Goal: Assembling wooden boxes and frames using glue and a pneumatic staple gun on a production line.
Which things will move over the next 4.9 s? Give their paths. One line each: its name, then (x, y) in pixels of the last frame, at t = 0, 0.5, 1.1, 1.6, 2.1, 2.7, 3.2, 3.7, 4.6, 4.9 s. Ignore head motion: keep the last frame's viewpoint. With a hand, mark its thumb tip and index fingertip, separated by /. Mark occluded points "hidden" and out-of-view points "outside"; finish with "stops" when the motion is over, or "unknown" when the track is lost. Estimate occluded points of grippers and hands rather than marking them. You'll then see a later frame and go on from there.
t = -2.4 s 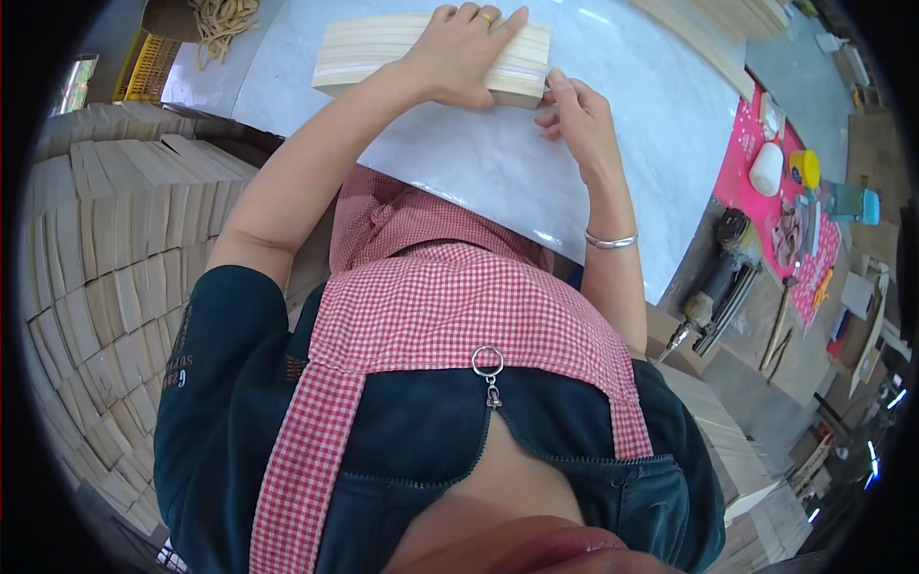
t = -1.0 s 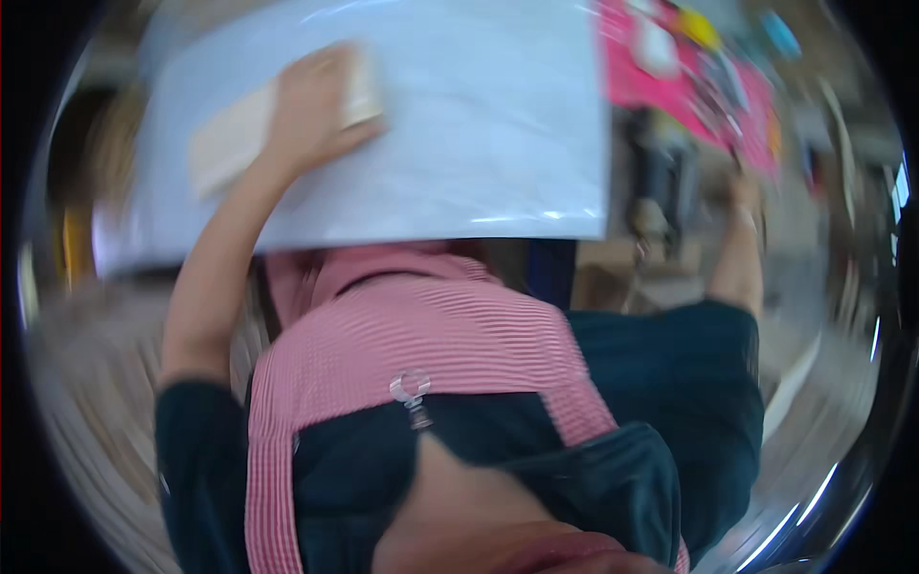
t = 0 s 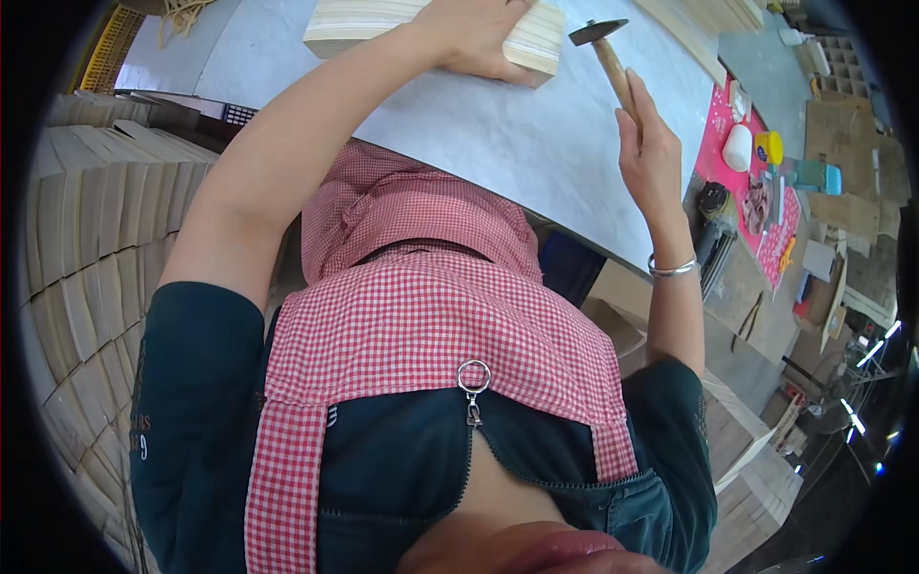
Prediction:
wooden box: (431, 32) (432, 36) (431, 38) (432, 39) (438, 35) (441, 33) outside outside (369, 22) (376, 40)
wood-handled hammer: (613, 69) (620, 49) (595, 65) (626, 85) (581, 99) (618, 66) (772, 231) (737, 286) (734, 298) (734, 298)
left hand: (547, 84)/(532, 10) (545, 78)/(530, 5) (544, 92)/(522, 36) (538, 86)/(518, 29) (554, 89)/(536, 27) (537, 85)/outside (516, 46)/outside unknown
right hand: (627, 120)/(639, 81) (619, 108)/(619, 61) (616, 117)/(617, 64) (628, 137)/(644, 87) (604, 151)/(604, 99) (611, 116)/(619, 69) (769, 232)/(785, 221) (757, 247)/(765, 245) (699, 219)/(730, 227) (700, 231)/(720, 238)

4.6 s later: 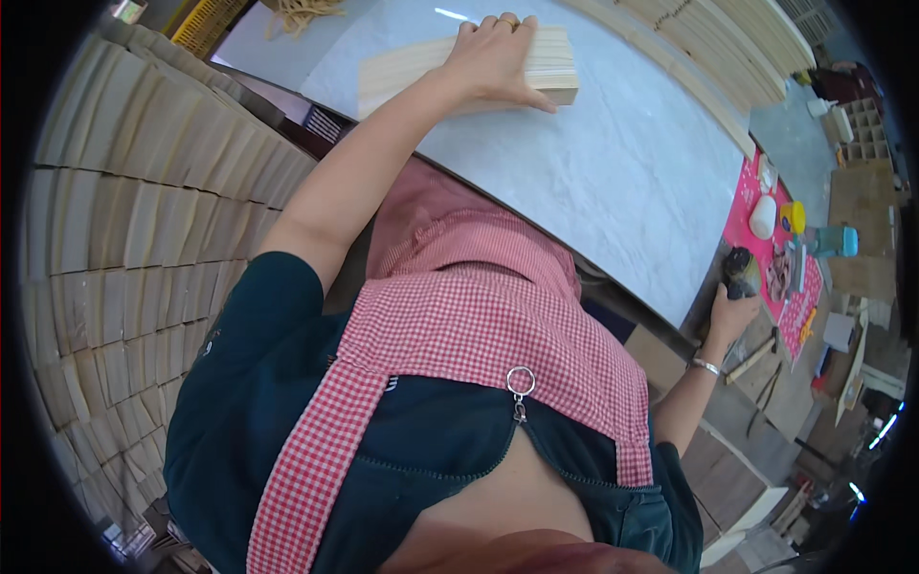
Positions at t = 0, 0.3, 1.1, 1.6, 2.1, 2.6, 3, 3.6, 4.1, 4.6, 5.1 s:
wooden box: (467, 72) (468, 89) (462, 92) (464, 94) (466, 92) (473, 99) (472, 100) (474, 92) outside (452, 27) (477, 25)
pneumatic staple gun: (740, 283) (741, 287) (604, 110) (582, 96) (623, 131) (581, 106) (557, 89) (606, 111) (767, 298) (744, 342) (744, 342)
left hand: (531, 107)/(532, 20) (552, 119)/(539, 50) (562, 116)/(539, 79) (563, 121)/(539, 86) (554, 121)/(538, 68) (556, 138)/(560, 78) (560, 140)/(563, 83) (546, 138)/(554, 72) (465, 91)/outside outside (397, 17)/(437, 7)
right hand: (725, 286)/(753, 294) (725, 299)/(744, 307) (632, 141)/(650, 140) (624, 133)/(646, 135) (653, 157)/(668, 165) (636, 134)/(654, 137) (631, 129)/(651, 128) (648, 148)/(661, 135) (747, 301)/(764, 293) (715, 245)/(744, 236) (537, 109)/(592, 7)

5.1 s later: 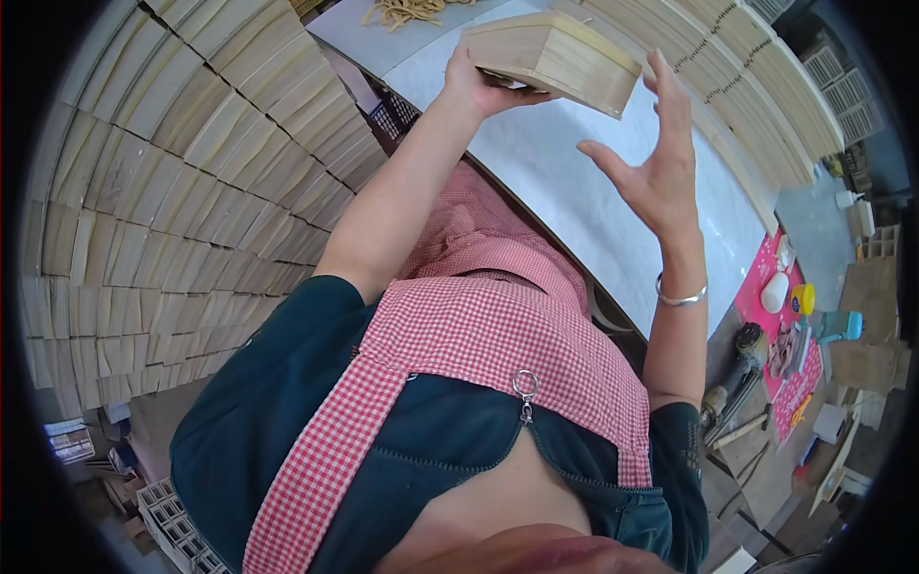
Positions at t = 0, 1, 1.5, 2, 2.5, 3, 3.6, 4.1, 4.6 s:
foldable wooden frame strip: (704, 126) (704, 126) (704, 126) (704, 126) (704, 126) (704, 126) (677, 100) (665, 119) (656, 93)
right hand: (592, 136)/(650, 58) (495, 80)/outside (413, 117)/(373, 67) (420, 136)/(384, 93) (428, 164)/(396, 123) (530, 155)/(527, 112) (746, 193)/(748, 188) (752, 260)/(754, 251) (716, 224)/(721, 221)

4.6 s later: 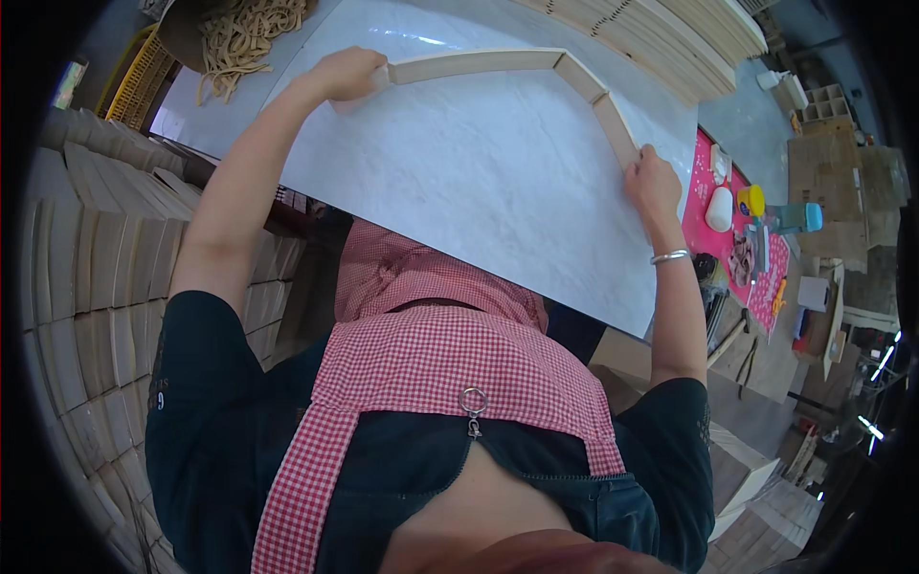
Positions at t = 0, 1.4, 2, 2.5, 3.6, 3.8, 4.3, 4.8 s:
foldable wooden frame strip: (531, 59) (465, 129) (449, 119) (447, 116) (450, 149) (461, 153) (478, 162) (486, 161)
tan rubber band: hidden hidden hidden hidden (405, 102) (407, 112) (425, 160) (607, 210)
left hand: (364, 78)/(369, 75) (416, 136)/(430, 87) (404, 154)/(416, 89) (414, 171)/(414, 108) (407, 193)/(403, 112) (408, 193)/(402, 112) (407, 187)/(406, 115) (392, 190)/(393, 114)
right hand: (637, 167)/(643, 161) (464, 151)/(485, 147) (417, 157)/(396, 139) (323, 84)/(319, 76) (414, 91)/(412, 87) (407, 120)/(405, 115) (393, 230)/(400, 218) (629, 202)/(631, 173)

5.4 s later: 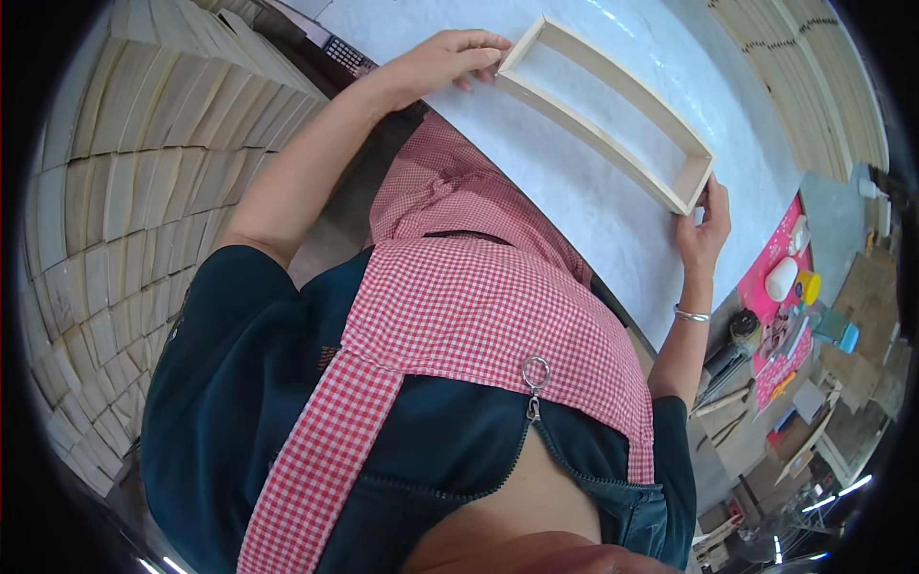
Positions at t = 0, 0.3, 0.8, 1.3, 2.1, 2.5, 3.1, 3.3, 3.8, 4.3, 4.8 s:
white glue bottle with red nozzle: (781, 278) (781, 278) (781, 278) (781, 278) (802, 242) (608, 122) (603, 89) (613, 72) (642, 84) (706, 166) (735, 217)
left hand: (501, 72)/(509, 54) (496, 70)/(498, 69) (489, 65)/(504, 49) (471, 69)/(483, 48) (577, 161)/(607, 143) (585, 192)/(606, 158) (588, 196)/(602, 163) (586, 194)/(601, 164) (586, 194)/(599, 164) (580, 192)/(591, 165) unknown
right hand: (687, 201)/(699, 168) (685, 200)/(698, 169) (697, 206)/(703, 189) (675, 206)/(680, 195) (801, 246)/(804, 250) (612, 137)/(656, 110) (597, 103)/(646, 75) (603, 84)/(653, 60) (634, 93)/(683, 78) (698, 168)/(741, 169) (728, 215)/(763, 226)

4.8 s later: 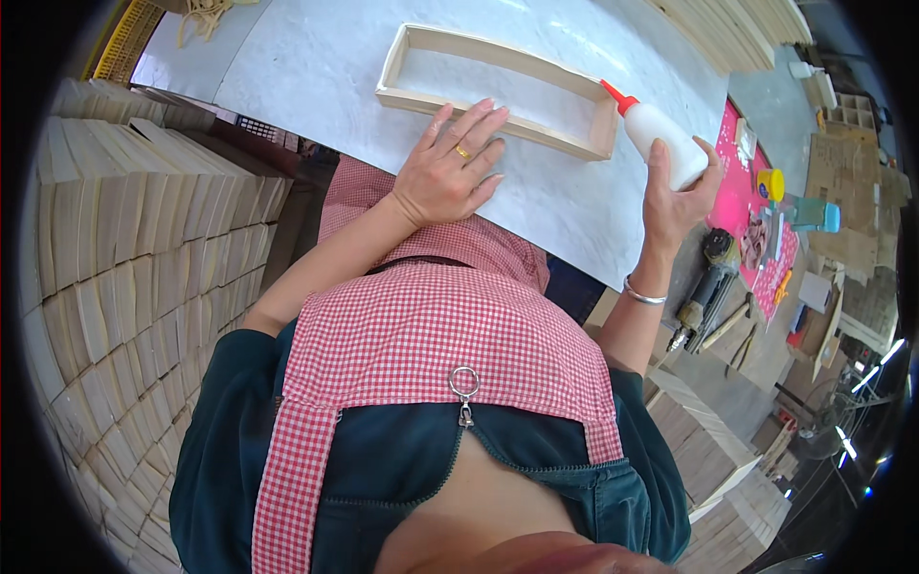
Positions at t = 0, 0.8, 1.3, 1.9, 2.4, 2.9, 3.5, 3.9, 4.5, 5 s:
white glue bottle with red nozzle: (662, 142) (667, 213) (482, 122) (572, 156) (650, 208) (679, 200) (742, 171) (739, 181) stops
thin wooden panel: hidden hidden hidden hidden hidden hidden hidden hidden (739, 457) (770, 457)
right hand: (655, 143)/(696, 141) (662, 214)/(702, 205) (486, 132)/(526, 94) (567, 159)/(614, 135) (646, 210)/(685, 201) (682, 206)/(709, 212) (734, 168)/(743, 185) (821, 341)/(818, 356) (749, 444)/(735, 463) (777, 440)/(767, 463)

